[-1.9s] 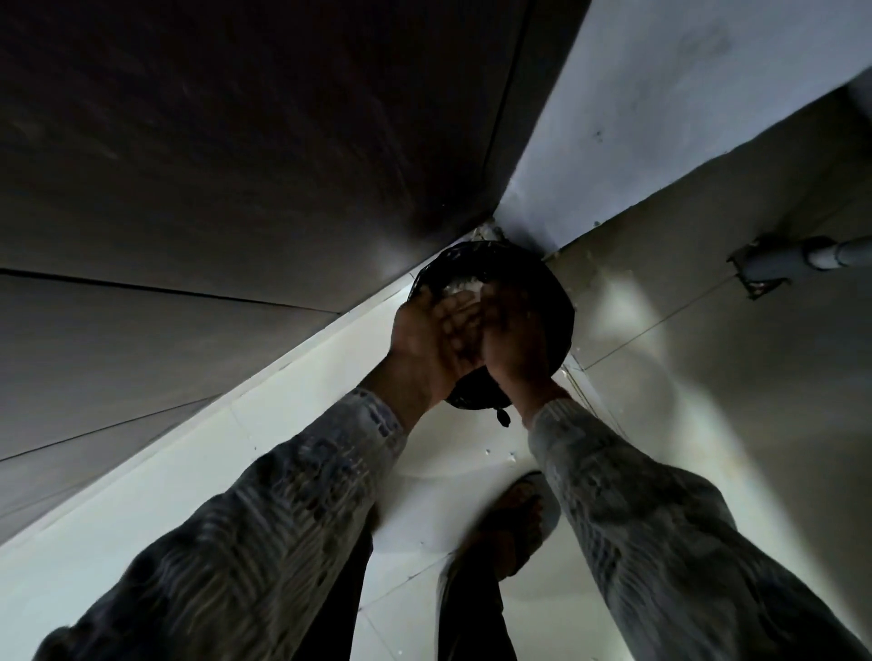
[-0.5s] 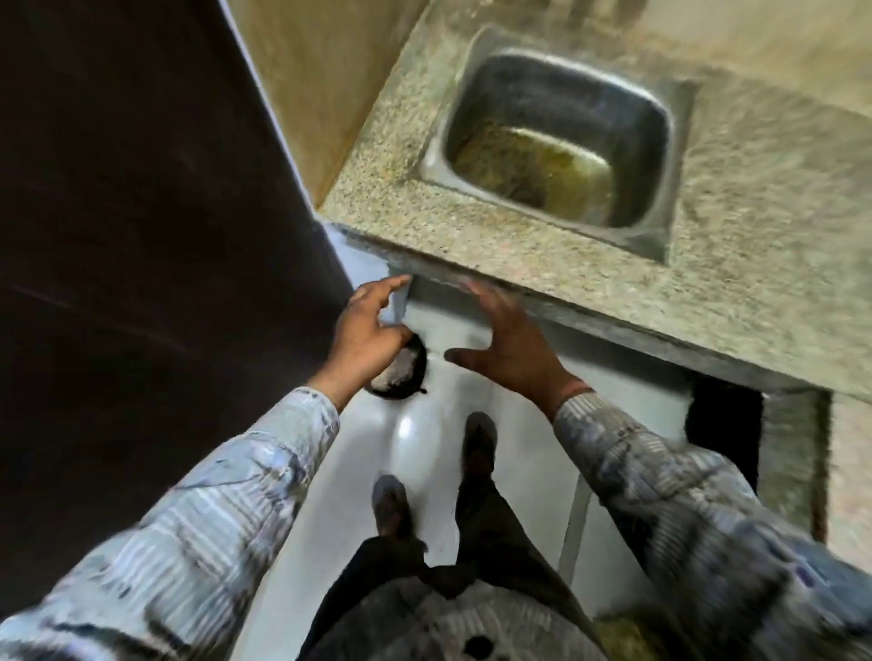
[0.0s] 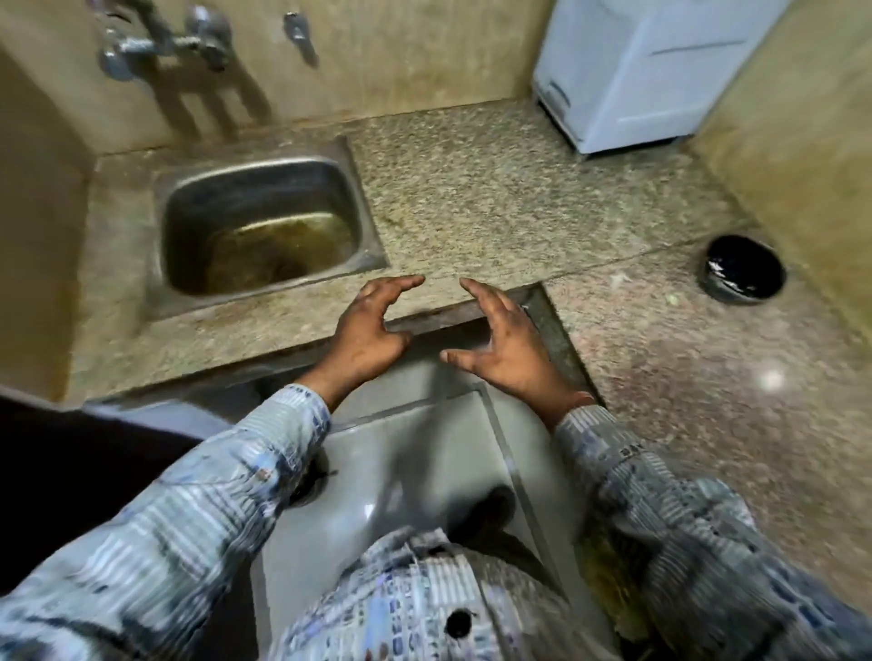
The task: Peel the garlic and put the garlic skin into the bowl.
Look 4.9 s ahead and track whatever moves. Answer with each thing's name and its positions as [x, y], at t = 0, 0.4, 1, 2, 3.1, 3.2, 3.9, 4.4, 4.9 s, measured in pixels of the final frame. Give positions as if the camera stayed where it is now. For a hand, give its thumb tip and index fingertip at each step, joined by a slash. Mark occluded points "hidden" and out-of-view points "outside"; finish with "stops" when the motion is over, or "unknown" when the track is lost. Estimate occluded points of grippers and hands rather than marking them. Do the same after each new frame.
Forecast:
garlic bulb remnant: [619, 279] [619, 279] [631, 275] [678, 276] [680, 287] [676, 288] [635, 272] stops
left hand: [407, 343]/[421, 280] [607, 300]/[630, 259] [641, 277]/[645, 258] [682, 275]/[682, 272] [663, 279]/[671, 274] [650, 281]/[659, 279] [633, 266]/[642, 266] [611, 262]/[615, 262] [616, 263]/[619, 266]
right hand: [443, 354]/[463, 280] [637, 313]/[675, 268] [682, 292]/[690, 294] [683, 279]/[686, 277] [678, 288]/[685, 283] [675, 289]/[679, 284] [661, 291]/[655, 284] [660, 263]/[652, 269] [653, 293]/[645, 295]

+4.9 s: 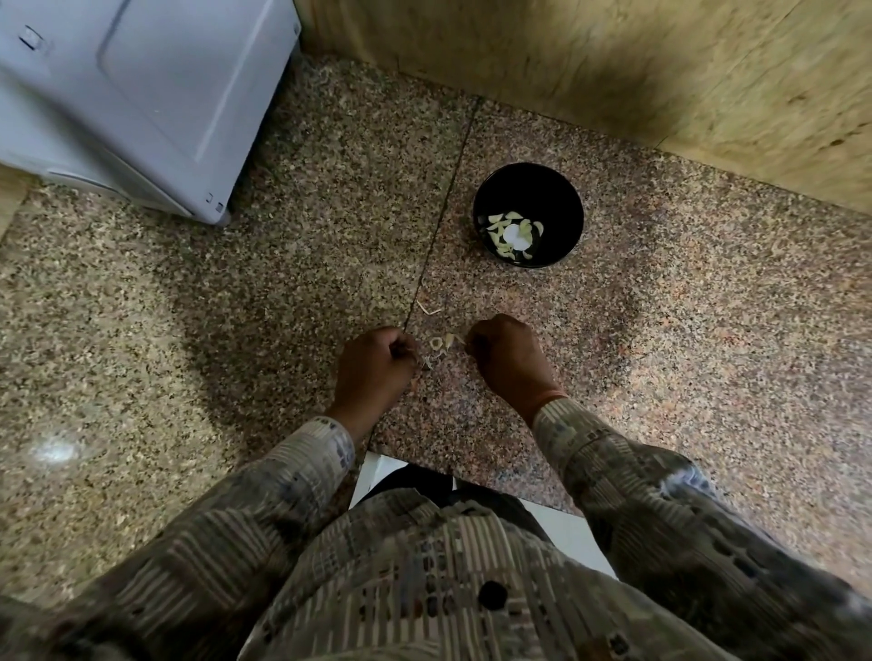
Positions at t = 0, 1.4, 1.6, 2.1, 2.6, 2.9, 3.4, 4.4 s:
small garlic clove: [461, 341] [506, 382] [505, 379] [508, 379] [480, 370] [458, 367] [507, 392] [505, 389]
left hand: [412, 353]/[416, 350] [500, 383]/[498, 388] [490, 384]/[494, 387] [496, 384]/[501, 381] [479, 379]/[477, 374] [454, 376]/[451, 375] [499, 387]/[496, 393] [493, 385]/[497, 390]
right hand: [476, 342]/[471, 350] [512, 382]/[511, 384] [511, 370]/[518, 374] [511, 367]/[522, 372] [485, 369]/[485, 368] [475, 344]/[471, 347] [515, 384]/[517, 385] [515, 379]/[520, 388]

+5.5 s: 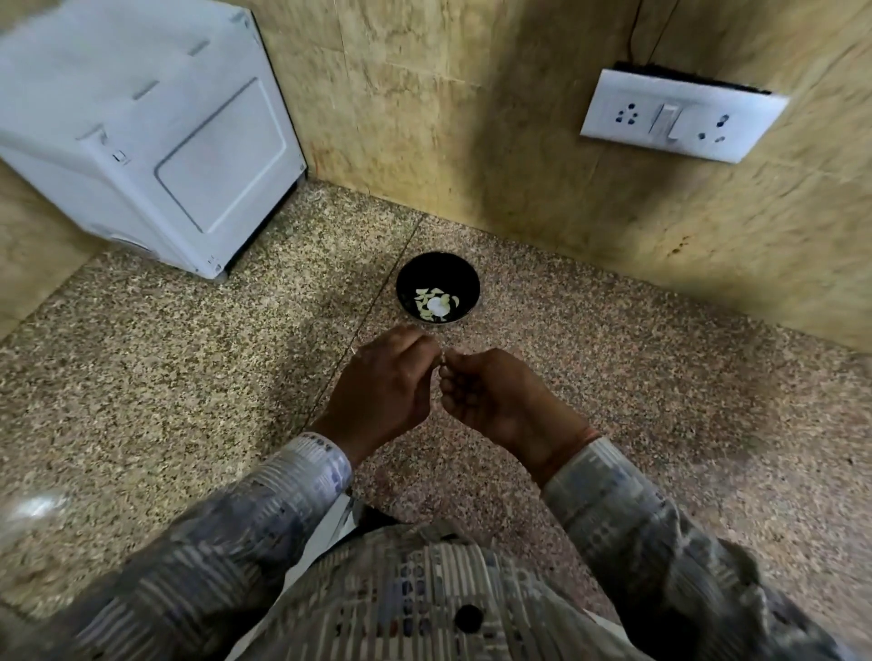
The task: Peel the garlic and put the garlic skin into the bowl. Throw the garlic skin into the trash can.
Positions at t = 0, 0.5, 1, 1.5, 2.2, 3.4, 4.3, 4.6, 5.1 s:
small garlic clove: [443, 358] [460, 348] [469, 335] [456, 347] [438, 330] [416, 353] [425, 369] stops
bits of garlic skin: hidden hidden hidden hidden hidden [420, 351] [434, 392] [403, 382] [301, 460]
left hand: [427, 361]/[430, 359] [445, 349]/[454, 363] [459, 350]/[476, 354] [459, 364]/[463, 354] [424, 337]/[436, 336] [402, 354]/[411, 360] [405, 375]/[407, 377] [375, 370]/[372, 377] [260, 501]/[259, 513]
right hand: [447, 362]/[441, 363] [466, 353]/[462, 352] [489, 338]/[470, 338] [473, 347]/[462, 342] [450, 333]/[440, 331] [426, 356]/[422, 355] [437, 394]/[432, 390] [409, 387]/[404, 384] [303, 468]/[296, 470]

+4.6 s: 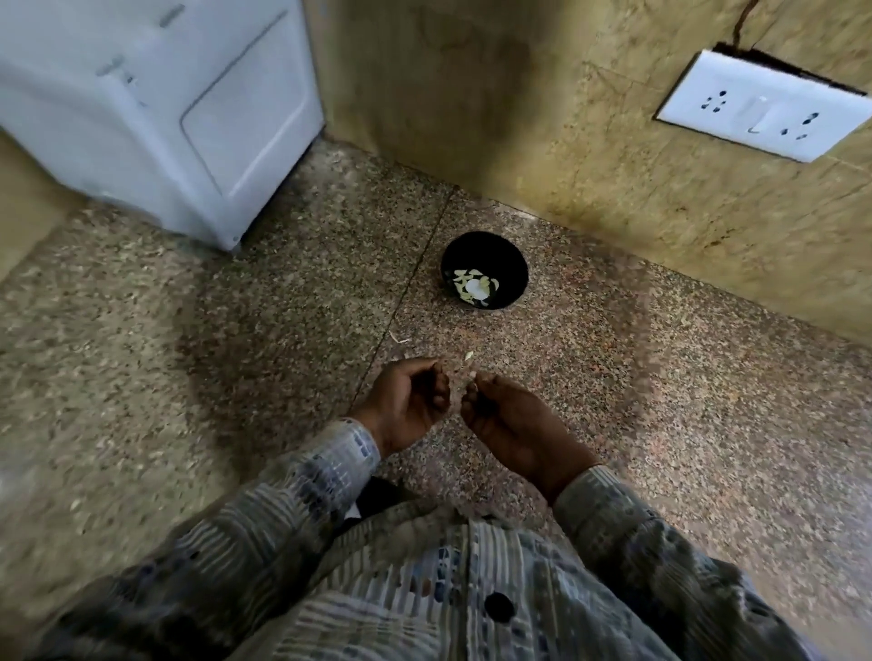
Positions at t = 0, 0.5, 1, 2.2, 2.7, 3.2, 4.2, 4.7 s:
bits of garlic skin: [473, 376] [390, 467] outside hidden hidden hidden hidden hidden
left hand: [441, 363]/[441, 372] [346, 511]/[351, 525] outside outside outside outside outside [480, 451]/[453, 389]
right hand: [477, 382]/[476, 379] [389, 474]/[389, 478] outside outside outside outside outside/[378, 639] [498, 443]/[500, 384]

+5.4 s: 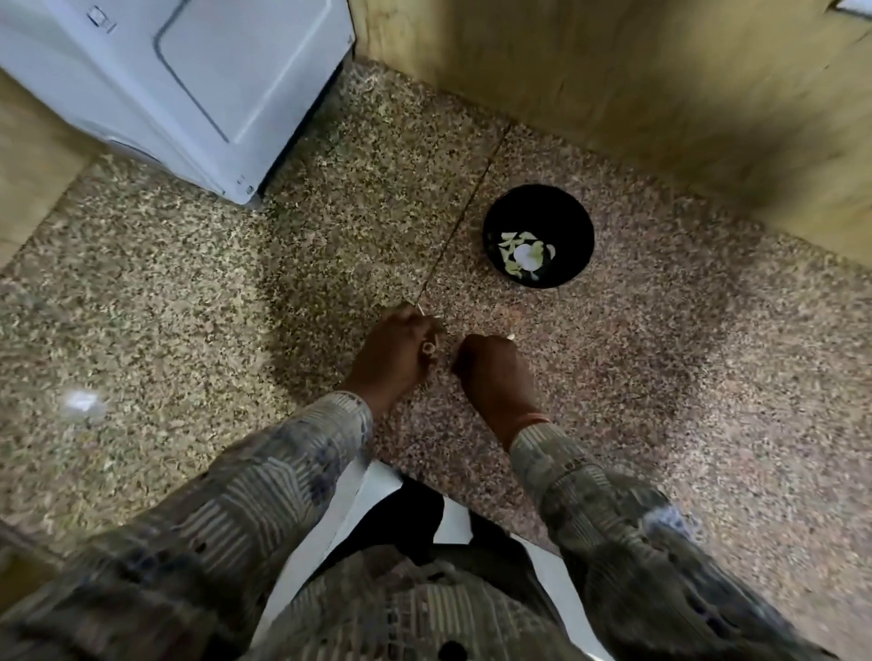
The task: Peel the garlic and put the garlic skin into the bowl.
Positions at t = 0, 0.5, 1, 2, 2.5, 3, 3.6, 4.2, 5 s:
small garlic clove: [511, 337] [511, 337] [511, 337] [537, 274] hidden hidden hidden hidden hidden
left hand: [429, 362]/[437, 330] [425, 344]/[431, 340] [463, 373]/[463, 373] [453, 347]/[434, 356] [492, 368]/[494, 367] [497, 378]/[499, 374] [494, 378]/[496, 377] [492, 382]/[483, 386] [482, 379]/[490, 372]
right hand: [462, 362]/[464, 361] [470, 367]/[466, 372] [503, 400]/[498, 390] [542, 279]/[537, 272] [505, 376]/[503, 373] [505, 380]/[503, 381] [508, 375]/[522, 378] [509, 378]/[517, 387] [522, 394]/[514, 403]

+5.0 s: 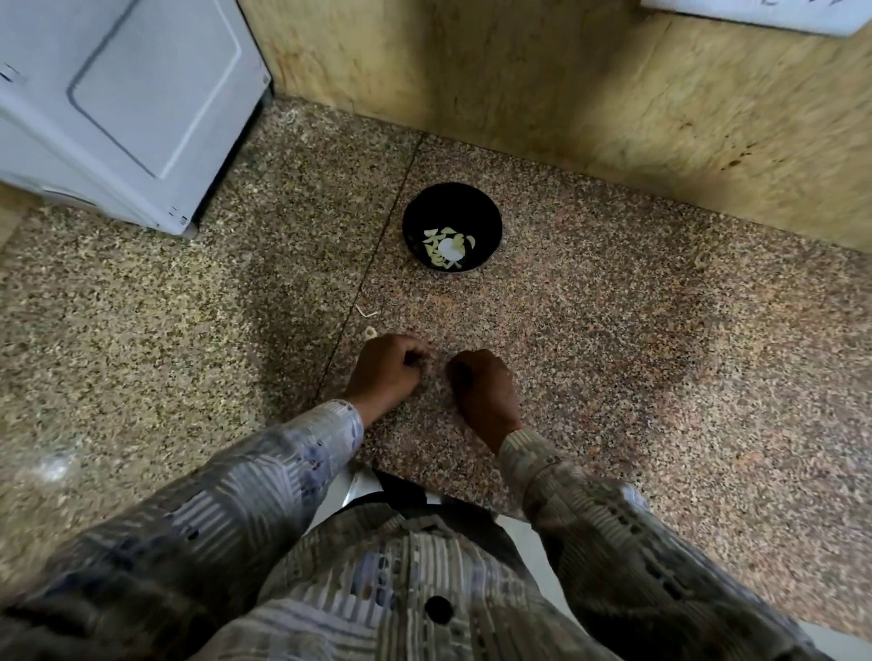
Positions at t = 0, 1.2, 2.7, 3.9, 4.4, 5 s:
small garlic clove: [435, 354] [496, 346] [534, 329] [535, 348] [467, 275] [426, 260]
left hand: [420, 363]/[428, 356] [477, 347]/[488, 377] [505, 331]/[533, 350] [509, 349]/[551, 382] [455, 269]/[459, 316] [410, 260]/[429, 266]
right hand: [459, 371]/[453, 381] [505, 356]/[498, 340] [560, 339]/[544, 326] [557, 348]/[537, 331] [477, 284]/[462, 268] [441, 261]/[417, 250]

